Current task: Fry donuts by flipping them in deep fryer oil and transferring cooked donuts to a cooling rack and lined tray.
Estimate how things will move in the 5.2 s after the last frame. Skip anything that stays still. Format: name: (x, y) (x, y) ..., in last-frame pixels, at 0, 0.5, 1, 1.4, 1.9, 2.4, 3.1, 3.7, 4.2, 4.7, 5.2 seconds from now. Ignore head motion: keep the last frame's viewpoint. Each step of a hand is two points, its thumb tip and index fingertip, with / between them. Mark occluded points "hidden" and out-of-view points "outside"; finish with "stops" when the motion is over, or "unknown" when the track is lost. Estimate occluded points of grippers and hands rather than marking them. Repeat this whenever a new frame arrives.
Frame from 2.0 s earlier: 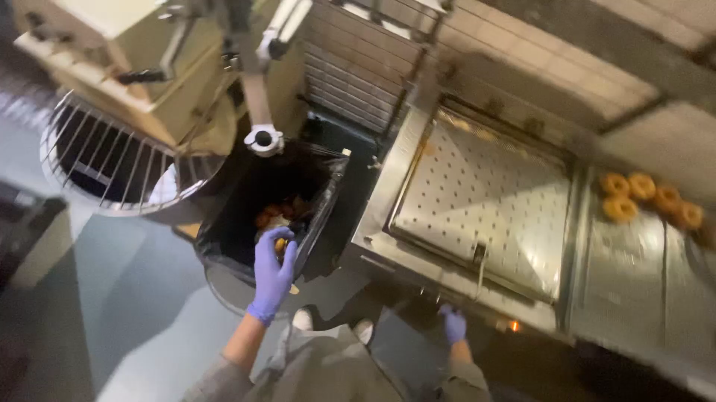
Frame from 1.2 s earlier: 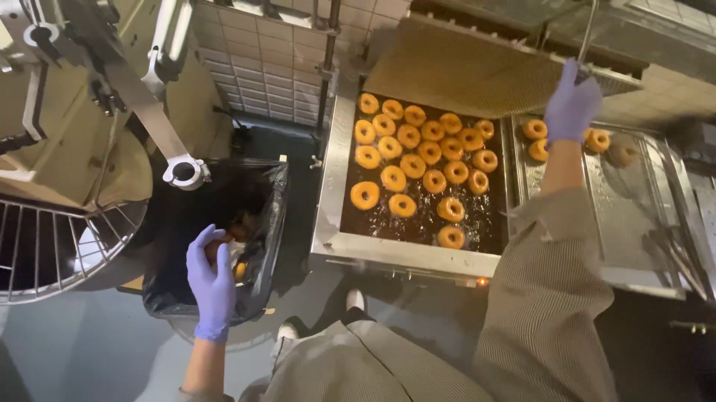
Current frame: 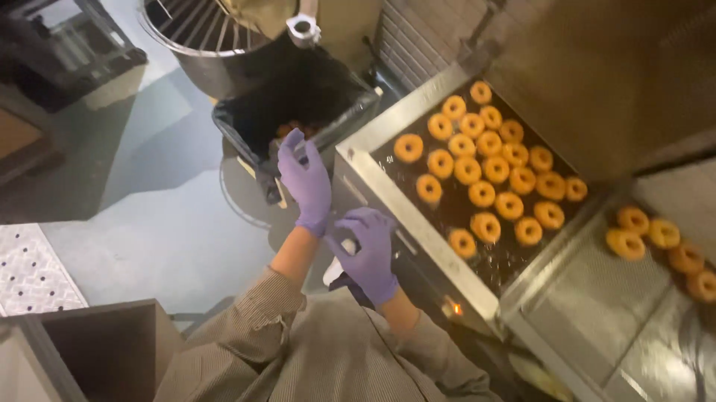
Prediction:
long-handled wire skimmer: outside outside outside outside outside outside (529, 210) (480, 241) (466, 207) (532, 229) (594, 242)
left hand: (310, 144)/(297, 132) (411, 240)/(401, 225) (503, 376)/(501, 353) outside (534, 369)/(548, 360) (646, 328)/(667, 300) (376, 221)/(389, 215) (422, 216)/(432, 208) (407, 202)/(414, 193) (423, 175)/(431, 176) (445, 181)/(452, 182)
right hand: (328, 238)/(338, 225) (441, 312)/(445, 307) outside/(615, 399) outside outside outside (536, 302)/(536, 310) (497, 337)/(497, 343) (480, 301)/(479, 310) (501, 320)/(495, 326) (556, 342)/(557, 352)

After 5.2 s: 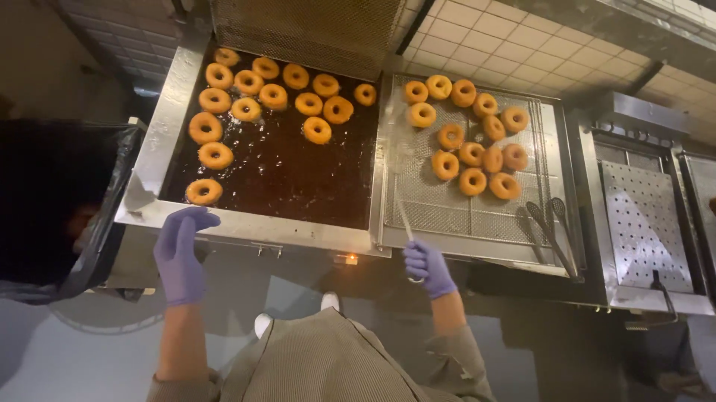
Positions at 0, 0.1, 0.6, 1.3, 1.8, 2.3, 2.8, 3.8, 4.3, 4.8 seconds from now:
long-handled wire skimmer: (395, 140) (358, 136) (318, 140) (346, 116) (439, 162) (357, 124) (298, 109) (283, 112) (445, 143) (348, 137)
golden fried donut: (317, 131) (317, 131) (320, 138) (339, 136) (431, 179) (449, 201) stops
left hand: (191, 221)/(203, 213) (188, 224)/(200, 217) (126, 291)/(137, 276) (117, 286)/(133, 271) (185, 224)/(201, 217) (165, 239)/(183, 236) (120, 321)/(117, 304) (104, 313)/(104, 294) (204, 227)/(206, 207) (148, 255)/(148, 236)
right hand: (414, 239)/(418, 248) (391, 236)/(396, 246) (351, 199)/(355, 201) (360, 211)/(358, 216) (424, 249)/(423, 256) (372, 221)/(374, 227) (331, 175)/(330, 180) (326, 204)/(325, 210) (437, 237)/(437, 247) (379, 233)/(383, 240)

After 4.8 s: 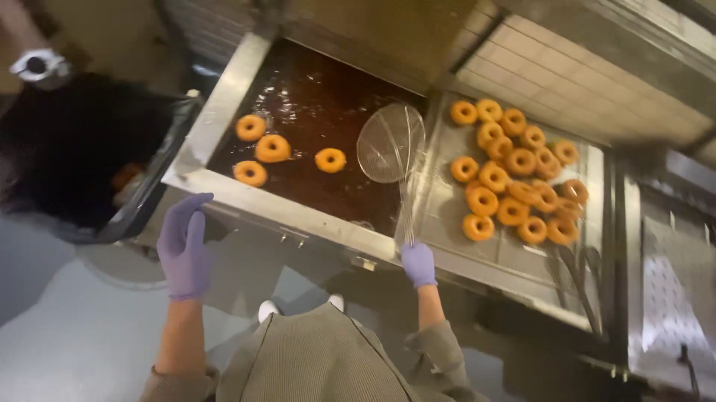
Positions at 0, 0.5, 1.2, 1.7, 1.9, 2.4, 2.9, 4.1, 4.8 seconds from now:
long-handled wire skimmer: (392, 145) (283, 167) (337, 120) (557, 181) (601, 191) (636, 157) (588, 175) hidden hidden
golden fried donut: (273, 148) (266, 150) (339, 117) hidden hidden hidden hidden hidden hidden
golden fried donut: (249, 173) (249, 173) (322, 124) hidden hidden hidden hidden hidden hidden
golden fried donut: (330, 160) (288, 169) (339, 145) hidden hidden hidden hidden hidden hidden
golden fried donut: (251, 128) (251, 128) (334, 87) hidden hidden hidden hidden hidden hidden
left hand: (199, 216)/(203, 199) (141, 258)/(144, 240) (165, 236)/(173, 220) (256, 211)/(268, 202) (306, 211)/(317, 204) (441, 228)/(443, 217) (453, 232)/(453, 219) outside outside
right hand: (404, 244)/(406, 252) (334, 238)/(340, 243) (358, 236)/(358, 241) (509, 290)/(503, 295) (555, 291)/(547, 293) (633, 259)/(634, 257) (593, 279)/(600, 282) outside outside

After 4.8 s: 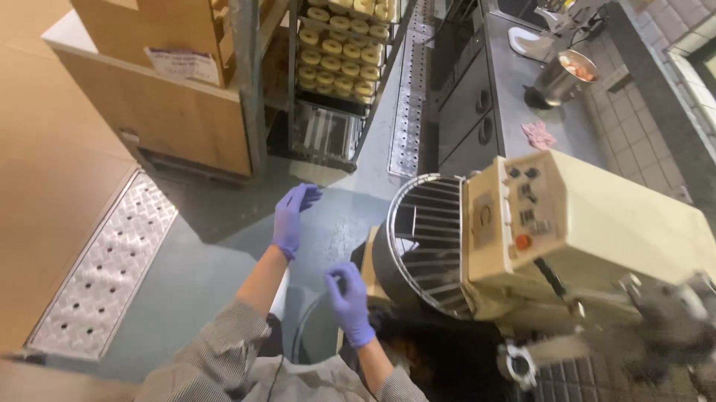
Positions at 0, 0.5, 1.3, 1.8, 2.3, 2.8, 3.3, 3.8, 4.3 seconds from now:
lined baking tray: hidden outside outside (293, 91) (294, 308) outside outside outside outside
raw donut: hidden hidden hidden hidden (424, 318) outside outside hidden hidden
raw donut: hidden hidden hidden hidden (407, 315) outside outside outside outside
raw donut: hidden hidden hidden hidden (412, 245) outside outside outside outside
raw donut: hidden hidden hidden hidden (388, 258) outside outside outside outside
raw donut: hidden hidden hidden hidden (392, 218) outside outside outside outside
raw donut: hidden hidden hidden hidden (367, 222) outside outside outside outside
raw donut: hidden hidden hidden hidden (370, 185) outside outside outside outside
raw donut: hidden hidden hidden hidden (345, 195) outside outside outside outside
raw donut: hidden hidden hidden hidden (323, 212) outside outside outside outside
raw donut: hidden hidden hidden hidden (347, 247) outside outside outside outside
raw donut: hidden hidden hidden hidden (368, 283) outside outside outside outside
raw donut: hidden hidden hidden hidden (394, 316) outside outside outside outside
left hand: (301, 188)/(315, 190) (341, 43)/(347, 42) (341, 65)/(341, 63) (272, 183)/(272, 179) (201, 347)/(217, 335) outside outside outside outside
right hand: (325, 279)/(328, 276) (364, 140)/(368, 132) (382, 142)/(388, 138) (395, 191)/(393, 183) (423, 298)/(409, 277) outside outside outside outside

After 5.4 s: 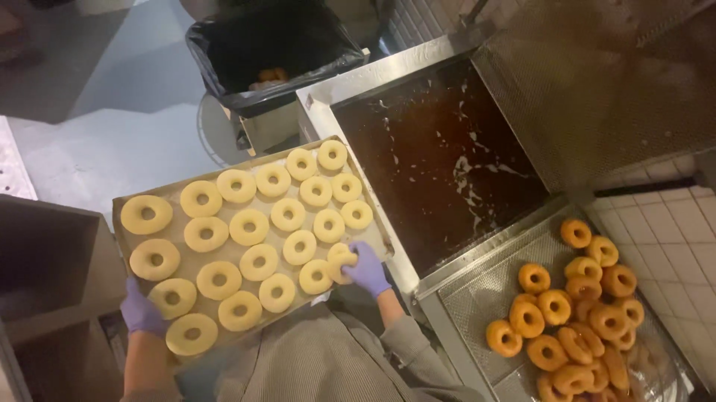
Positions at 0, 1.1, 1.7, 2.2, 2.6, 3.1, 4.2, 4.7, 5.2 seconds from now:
raw donut: (345, 259) (499, 157) stops
raw donut: (340, 268) (409, 223) stops
raw donut: (357, 214) (342, 218) (318, 227) (290, 240) (394, 201) (399, 155) stops
raw donut: (329, 226) (316, 227) (315, 230) (284, 249) (384, 210) (376, 202) stops
raw donut: (347, 188) (334, 190) (331, 191) (336, 187) (336, 188) (332, 187) (242, 197) (255, 181) (276, 156)
raw donut: (317, 192) (307, 192) (305, 192) (309, 189) (309, 190) (307, 191) (277, 203) (365, 183) (328, 210)
raw donut: (332, 155) (317, 158) (315, 159) (320, 154) (319, 155) (316, 154) stops
raw donut: (273, 180) (263, 181) (262, 182) (265, 177) (265, 179) (262, 178) (260, 177) (261, 175) (256, 179)
left hand: (130, 273)/(148, 269) (128, 273)/(150, 269) (126, 275)/(152, 272) (129, 271)/(150, 274) (127, 272)/(151, 277) (130, 277)/(154, 275) (129, 277)/(151, 274) (126, 277)/(151, 279) (129, 281)/(152, 285)
right hand: (343, 264)/(352, 247) (332, 250)/(333, 241) (354, 210)/(365, 202) (323, 229)/(336, 216) (408, 195)/(434, 175) (348, 215)/(345, 220) (309, 195)/(322, 183) (391, 161)/(417, 144) (337, 146)/(333, 150)

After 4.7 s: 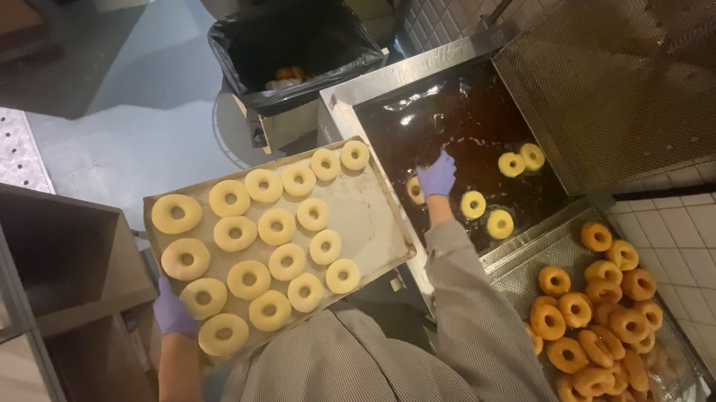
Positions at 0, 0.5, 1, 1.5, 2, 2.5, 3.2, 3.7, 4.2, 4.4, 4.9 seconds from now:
raw donut: (366, 191) (416, 171) stops
raw donut: (417, 190) (386, 222) stops
raw donut: (355, 155) (350, 158) (329, 166) (328, 159) (486, 171) stops
raw donut: (326, 164) (323, 167) (320, 168) (328, 166) (390, 186) stops
raw donut: (298, 180) (295, 184) (291, 184) (292, 181) (288, 183) (251, 199) (347, 209) (403, 199) stops
raw donut: (313, 214) (310, 218) (307, 219) (308, 216) (305, 217) (298, 221) (362, 209) (400, 180) stops
raw donut: (326, 247) (326, 249) (327, 249) (325, 249) (327, 247) (326, 246) (321, 244) (327, 239) (346, 267) (340, 276) (440, 180)
raw donut: (342, 276) (345, 279) (345, 279) (343, 278) (344, 276) (341, 277) (340, 272) (345, 268) (338, 273) (339, 286) (428, 190)
left hand: (160, 278)/(182, 280) (162, 283)/(183, 287) (164, 281)/(183, 284) (163, 280)/(183, 284) (164, 281)/(186, 283) (177, 286)/(188, 284) (158, 289)/(179, 289) (169, 282)/(185, 286) stops
right hand: (417, 166)/(445, 150) (362, 151)/(357, 155) (347, 149)/(358, 137) (338, 157)/(353, 139) (377, 150)/(385, 139) (298, 179)/(305, 172) (391, 190)/(415, 173) (335, 230)/(339, 221) (350, 260)/(346, 235) (345, 282)/(348, 265) (427, 183)/(448, 167)

